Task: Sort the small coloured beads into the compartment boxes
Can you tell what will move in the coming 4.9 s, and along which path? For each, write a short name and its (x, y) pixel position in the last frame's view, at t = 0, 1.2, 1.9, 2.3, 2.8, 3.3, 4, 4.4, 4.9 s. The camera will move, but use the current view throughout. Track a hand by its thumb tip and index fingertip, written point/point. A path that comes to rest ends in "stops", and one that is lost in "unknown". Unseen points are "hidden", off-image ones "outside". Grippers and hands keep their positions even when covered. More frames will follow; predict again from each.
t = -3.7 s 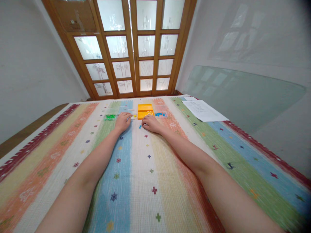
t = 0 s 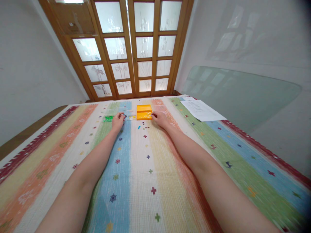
left hand: (124, 117)/(125, 113) (143, 129)/(146, 127) (141, 128)/(142, 128) (124, 117)/(125, 117) (119, 117)/(118, 116) (133, 121)/(134, 120) (143, 128)/(146, 125) stops
right hand: (153, 116)/(152, 117) (147, 122)/(146, 123) (145, 125)/(142, 124) (141, 127)/(140, 127) (142, 125)/(141, 126) (155, 112)/(153, 112) (163, 112)/(162, 111) stops

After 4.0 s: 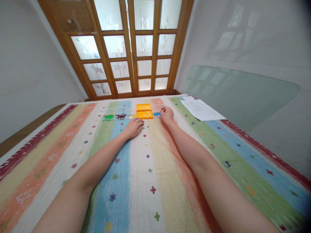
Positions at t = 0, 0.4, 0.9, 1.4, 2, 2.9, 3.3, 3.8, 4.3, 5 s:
left hand: (143, 127)/(146, 125) (143, 128)/(147, 127) (142, 127)/(147, 126) (129, 117)/(133, 116) (118, 116)/(122, 115) (144, 127)/(147, 125) (148, 132)/(152, 130) (147, 129)/(150, 128) (138, 121)/(141, 119) (115, 113)/(118, 112)
right hand: (163, 111)/(161, 110) (162, 110)/(160, 110) (161, 111)/(159, 111) (151, 116)/(149, 117) (144, 125)/(142, 126) (161, 110)/(159, 110) (163, 110)/(161, 111) (162, 110)/(161, 111) (161, 110)/(160, 111) (156, 113)/(154, 114)

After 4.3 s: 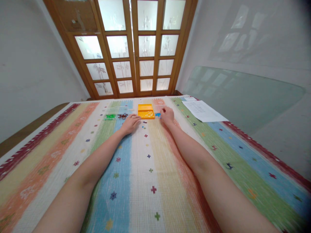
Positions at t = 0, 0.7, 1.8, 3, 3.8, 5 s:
left hand: (139, 121)/(142, 119) (117, 112)/(119, 112) (140, 123)/(143, 121) (144, 124)/(146, 123) (121, 113)/(124, 114) (129, 115)/(130, 111)
right hand: (163, 111)/(161, 112) (157, 113)/(156, 114) (152, 116)/(150, 116) (164, 111)/(163, 111) (163, 111)/(162, 112) (161, 107)/(162, 102)

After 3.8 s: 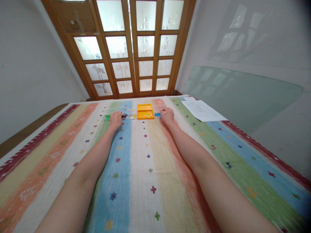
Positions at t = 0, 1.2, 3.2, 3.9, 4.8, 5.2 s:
left hand: (120, 114)/(124, 114) (128, 115)/(129, 111) (133, 118)/(135, 108) (134, 124)/(137, 117) (116, 113)/(117, 107) (116, 115)/(117, 109)
right hand: (162, 111)/(162, 112) (160, 107)/(161, 102) unknown

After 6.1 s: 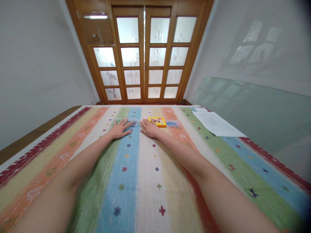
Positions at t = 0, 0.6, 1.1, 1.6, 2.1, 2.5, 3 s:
yellow hinged plastic box: (158, 122) (156, 122) (167, 120) (177, 119) stops
clear box of green beads: (118, 122) (118, 122) (131, 120) (142, 118) stops
clear box of dark brown beads: (131, 123) (131, 123) (143, 121) (155, 119) stops
clear box of yellow beads: (141, 123) (141, 123) (154, 121) (164, 120) stops
clear box of blue beads: (172, 124) (173, 124) (184, 123) (195, 122) stops
left hand: (131, 131)/(133, 123) (133, 131)/(134, 122) (147, 129)/(145, 120) (157, 126)/(155, 118) (145, 140)/(145, 130) (147, 144)/(147, 132) (148, 145)/(148, 133)
right hand: (141, 130)/(140, 123) (156, 128)/(157, 121) (171, 126)/(170, 120) (180, 125)/(180, 119) (155, 139)/(154, 130) (150, 146)/(151, 134) unknown

